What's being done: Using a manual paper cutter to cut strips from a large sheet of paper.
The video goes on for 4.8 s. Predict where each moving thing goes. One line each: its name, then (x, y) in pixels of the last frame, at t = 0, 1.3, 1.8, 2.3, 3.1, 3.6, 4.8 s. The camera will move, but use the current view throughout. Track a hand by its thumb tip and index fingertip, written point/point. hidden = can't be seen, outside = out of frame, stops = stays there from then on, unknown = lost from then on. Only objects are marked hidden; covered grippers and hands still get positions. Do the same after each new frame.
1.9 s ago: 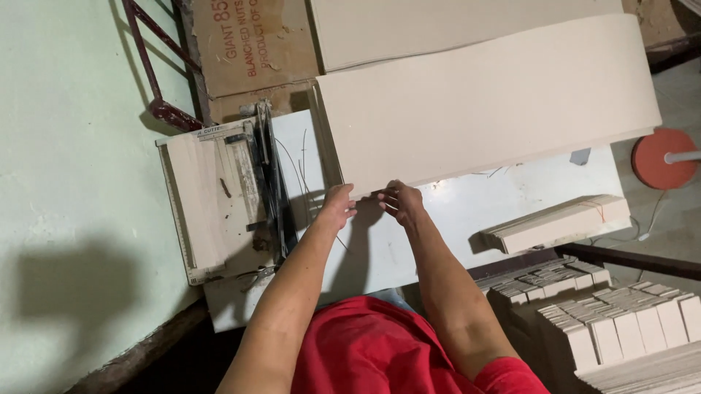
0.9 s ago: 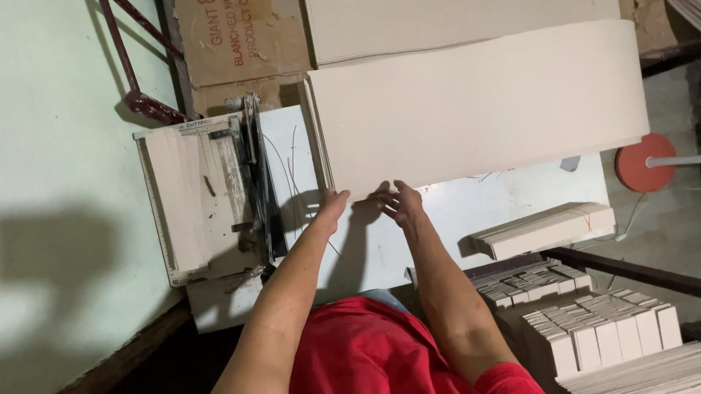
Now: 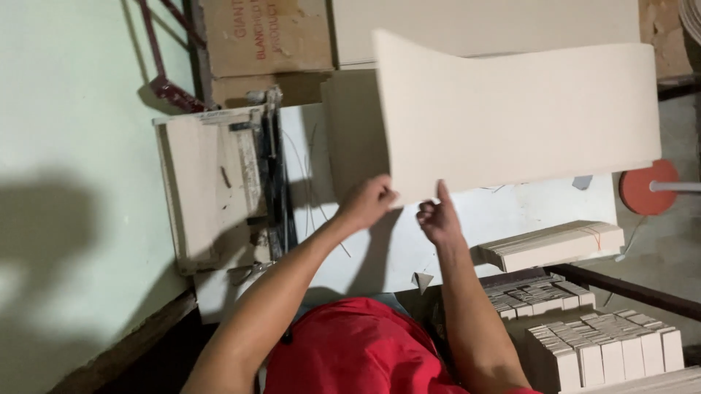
large beige paper sheet: (515, 120) (423, 167) (412, 157) (405, 158) (425, 167) (409, 161) (408, 164)
paper cutter blade arm with black handle: (285, 197) (285, 197) (285, 197) (281, 201) (290, 226) (290, 226) (284, 211)
beige paper strip: hidden hidden hidden (269, 170) (228, 179) stops
left hand: (392, 195)/(390, 198) (244, 253)/(249, 236) (268, 219)/(265, 179) (268, 221)/(268, 180) (235, 237)/(241, 232) (268, 227)/(263, 186) (272, 221)/(276, 194)
right hand: (437, 183)/(434, 201) (322, 232)/(322, 239) (314, 232)/(316, 249) (286, 284)/(294, 253) (357, 224)/(363, 235) (328, 230)/(325, 238) (266, 295)/(293, 261)

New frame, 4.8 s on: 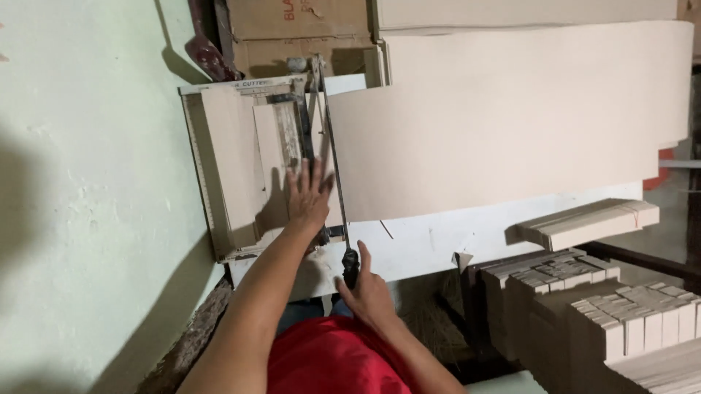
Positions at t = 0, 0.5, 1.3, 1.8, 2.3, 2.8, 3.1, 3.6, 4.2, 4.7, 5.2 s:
large beige paper sheet: (495, 140) (509, 144) (484, 145) (492, 144) (492, 144) (486, 156) (472, 142) (482, 143) (482, 143) (482, 143) (488, 156)
paper cutter blade arm with black handle: (340, 192) (343, 206) (343, 206) (339, 186) (346, 205) (341, 203) (341, 203) (338, 184) (337, 186) (342, 207) (340, 210)
beige paper strip: (323, 153) (309, 186) (274, 157) (274, 157) (274, 157) hidden hidden hidden hidden hidden hidden
beige paper strip: hidden hidden hidden (323, 155) (327, 164) (269, 161) (270, 163) (270, 163) (270, 163) (270, 163) hidden
beige paper strip: hidden hidden hidden hidden hidden hidden hidden (321, 154) (321, 154) (324, 161) (271, 166)
left hand: (328, 202)/(331, 173) (314, 250)/(308, 255) (327, 204)/(319, 161) (319, 205)/(318, 159) (326, 189)/(328, 185) (300, 219)/(301, 207) (326, 217)/(318, 168) (328, 220)/(320, 165) (327, 221)/(320, 166) (328, 229)/(336, 217) (294, 236)/(300, 221)
right hand: (338, 281)/(360, 244) (422, 210)/(428, 223) (395, 213)/(393, 218) (341, 279)/(354, 245) (360, 263)/(370, 245) (405, 219)/(404, 228) (383, 214)/(383, 224) (341, 271)/(353, 243) (343, 276)/(355, 244) (350, 277)/(371, 243) (419, 218)/(416, 225)

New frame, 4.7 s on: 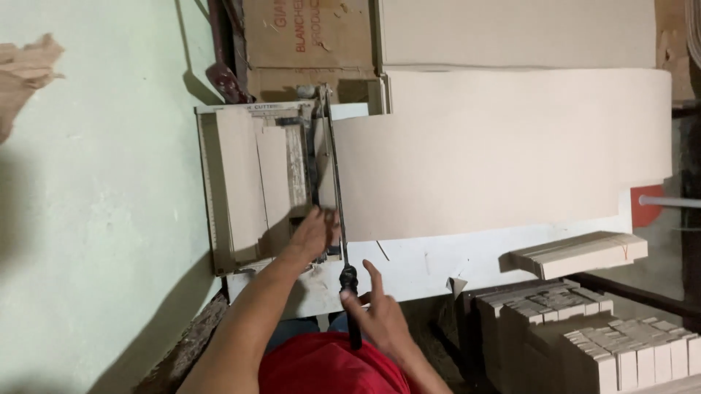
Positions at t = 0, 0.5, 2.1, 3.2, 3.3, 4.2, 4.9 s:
large beige paper sheet: (476, 172) (481, 182) (471, 183) (461, 173) (461, 173) (469, 176) (452, 180)
paper cutter blade arm with black handle: (342, 224) (339, 227) (339, 227) (339, 204) (338, 203) (342, 223) (342, 223)
beige paper strip: (326, 181) (276, 183) hidden hidden hidden hidden hidden
beige paper strip: hidden hidden (291, 188) (275, 178) (275, 178) hidden hidden
beige paper strip: hidden hidden hidden hidden (324, 175) (272, 183) (276, 177)
left hand: (327, 246)/(335, 234) (294, 251)/(301, 237) (314, 262)/(308, 260) (324, 240)/(322, 188) (322, 237)/(324, 188) (299, 248)/(308, 243) (311, 227)/(321, 194)
right hand: (347, 290)/(368, 259) (415, 239)/(413, 246) (416, 235)/(424, 248) (336, 304)/(355, 265) (346, 299)/(354, 264) (417, 237)/(424, 245) (398, 239)/(397, 244)

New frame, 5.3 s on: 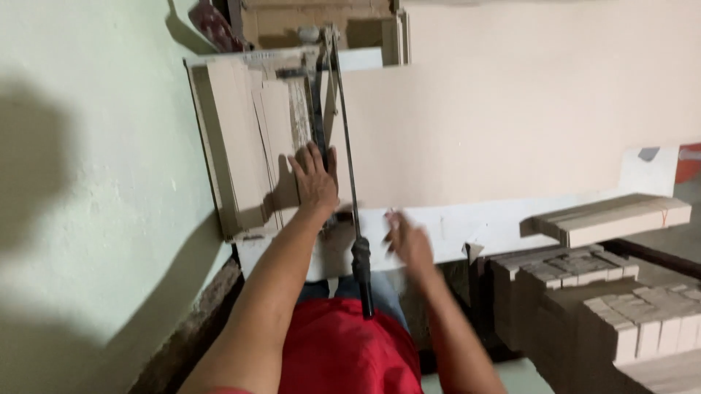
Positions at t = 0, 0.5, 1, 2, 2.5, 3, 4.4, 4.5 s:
large beige paper sheet: (479, 131) (479, 131) (492, 139) (469, 135) stops
paper cutter blade arm with black handle: (353, 186) (349, 168) (349, 189) (349, 168) (348, 156) (356, 185) (348, 167) (347, 162)
beige paper strip: hidden (337, 135) (286, 146) (282, 148) (282, 148) (282, 148) hidden hidden
beige paper strip: hidden hidden hidden hidden (334, 132) (328, 156) (274, 149) (274, 149)
left hand: (337, 196)/(331, 148) (338, 196)/(336, 151) (317, 223)/(315, 223) (335, 204)/(333, 148) (338, 205)/(332, 148) (340, 224)/(340, 223) (332, 202)/(332, 146) (332, 201)/(333, 146)
right hand: (381, 218)/(384, 219) (354, 266)/(369, 228) (441, 194)/(441, 205) (346, 271)/(367, 231) (356, 260)/(365, 227) (384, 246)/(382, 234) (346, 270)/(366, 231) (351, 263)/(365, 228)

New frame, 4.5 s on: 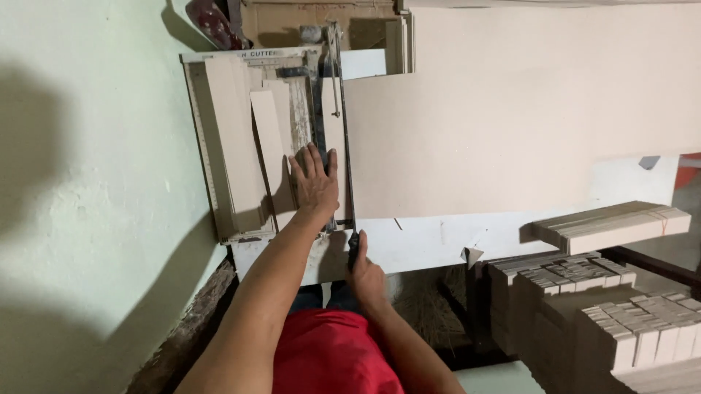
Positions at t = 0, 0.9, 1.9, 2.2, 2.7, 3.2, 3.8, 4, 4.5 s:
large beige paper sheet: (469, 142) (469, 142) (456, 154) (452, 147) (461, 150) (461, 150) (496, 185) (641, 236) (596, 165)
paper cutter blade arm with black handle: (348, 167) (355, 191) (355, 191) (355, 191) (348, 170) (354, 194) stops
beige paper strip: (334, 140) (338, 163) (282, 137) (280, 142) (280, 142) (280, 142) hidden hidden hidden
beige paper strip: hidden hidden hidden hidden (335, 142) (337, 152) (281, 147) (282, 141) (282, 141)
left hand: (332, 207)/(334, 151) (334, 229)/(334, 233) (309, 178)/(302, 152) (344, 203)/(337, 158) (337, 205)/(335, 156) (344, 218)/(339, 217) (295, 237)/(300, 233) (295, 229)/(307, 218) (307, 250)/(312, 237)
right hand: (350, 270)/(366, 236) (379, 270)/(384, 244) (410, 218)/(409, 226) (405, 215)/(403, 220) (357, 275)/(366, 241) (377, 269)/(387, 244) (517, 233)/(517, 245) (665, 345)/(659, 315) outside

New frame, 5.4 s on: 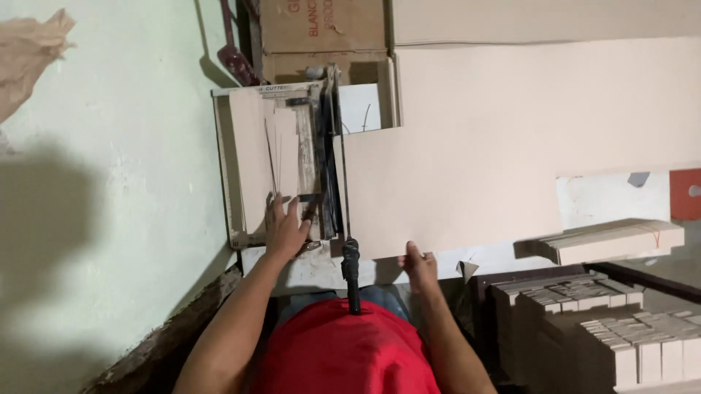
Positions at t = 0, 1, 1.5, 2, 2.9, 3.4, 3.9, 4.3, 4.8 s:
large beige paper sheet: (447, 186) (428, 148) (428, 148) (428, 148) (418, 154) (421, 149) (421, 149) (430, 154) (410, 152)
paper cutter blade arm with black handle: (345, 199) (343, 192) (344, 180) (349, 199) (349, 199) (339, 181) (344, 196) stops
beige paper strip: hidden hidden (333, 153) (334, 166) (285, 157) (285, 157) (285, 157) hidden hidden
beige paper strip: hidden hidden hidden hidden hidden hidden (333, 157) (287, 170) (283, 161)
left hand: (309, 222)/(297, 200) (329, 208)/(324, 170) (331, 209)/(328, 167) (335, 197)/(342, 197) (333, 210)/(328, 165) (330, 211)/(326, 168) (336, 210)/(338, 201) (307, 232)/(304, 235) (326, 200)/(329, 180)
right hand: (408, 241)/(412, 249) (343, 259)/(360, 229) (348, 271)/(359, 240) (361, 245)/(366, 234) (384, 213)/(380, 222) (326, 270)/(353, 235) (339, 262)/(363, 237) (414, 208)/(416, 217) (387, 214)/(386, 223)

